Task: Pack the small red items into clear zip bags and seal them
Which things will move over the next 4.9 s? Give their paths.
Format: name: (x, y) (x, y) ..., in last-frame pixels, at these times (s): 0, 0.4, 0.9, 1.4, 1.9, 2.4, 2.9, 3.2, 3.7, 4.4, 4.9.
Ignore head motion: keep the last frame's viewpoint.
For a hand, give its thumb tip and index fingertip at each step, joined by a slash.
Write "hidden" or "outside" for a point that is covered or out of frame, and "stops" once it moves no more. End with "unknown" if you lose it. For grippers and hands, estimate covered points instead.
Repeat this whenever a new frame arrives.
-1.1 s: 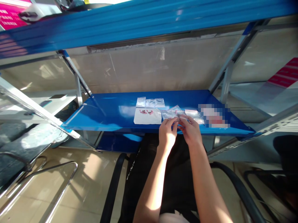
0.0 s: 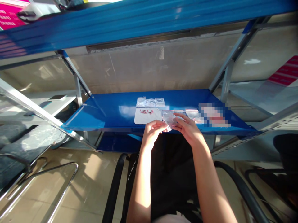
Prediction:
small clear zip bag: (169, 120) (168, 122) (165, 123) (164, 122) (163, 123) (164, 122) (163, 120) (163, 122) (161, 123) (162, 123) (163, 120)
left hand: (167, 124)/(167, 127) (171, 123)/(168, 126) (169, 125)/(167, 127) (164, 121)/(164, 124) (158, 121)/(160, 124) (160, 123)/(166, 121) (160, 123)/(160, 117) (159, 125)/(158, 118) stops
right hand: (174, 117)/(173, 114) (169, 120)/(169, 120) (165, 122)/(166, 123) (167, 120)/(165, 122) (167, 121)/(165, 124) (167, 121)/(168, 126) (172, 117)/(171, 116) (166, 125)/(167, 123) (169, 122)/(168, 122) (167, 125)/(168, 123) (165, 126)/(168, 124)

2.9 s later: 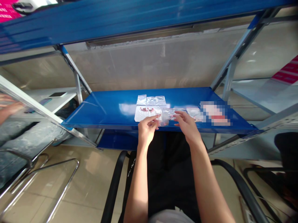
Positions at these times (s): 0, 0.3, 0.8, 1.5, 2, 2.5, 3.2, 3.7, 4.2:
small clear zip bag: (164, 118) (163, 120) (162, 121) (163, 121) (163, 119) (159, 101) (155, 102) stops
left hand: (161, 122)/(160, 115) (160, 124)/(159, 116) (161, 124)/(158, 117) (160, 123)/(158, 117) (159, 123)/(158, 116) (151, 104)/(154, 101) stops
right hand: (173, 115)/(172, 114) (167, 123)/(167, 121) (170, 120)/(169, 121) (168, 124)/(169, 122) (165, 124)/(169, 123) (167, 105)/(168, 103) (161, 103)/(158, 101) (159, 99)/(160, 101) (159, 99)/(159, 101)

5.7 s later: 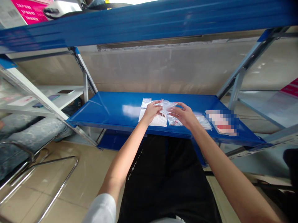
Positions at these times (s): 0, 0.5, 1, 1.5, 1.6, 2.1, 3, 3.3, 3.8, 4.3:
small clear zip bag: (166, 107) (161, 106) (157, 101) (157, 104) stops
small clear zip bag: hidden hidden hidden hidden hidden (202, 122) (201, 120) (193, 119) (178, 123) (173, 121)
left hand: (163, 108)/(163, 102) (160, 104)/(161, 97) (153, 105)/(154, 100) (152, 105)/(155, 103) (153, 105)/(155, 103) (201, 127)/(199, 126) (201, 128)/(201, 124) (186, 130)/(187, 130) (170, 120)/(174, 124) (170, 123)/(167, 121)
right hand: (171, 107)/(174, 105) (162, 110)/(164, 110) (159, 105)/(162, 102) (160, 105)/(159, 103) (161, 105)/(160, 103) (212, 128)/(212, 124) (210, 126)/(211, 125) (204, 125)/(206, 125) (186, 121)/(187, 120) (180, 120)/(178, 120)

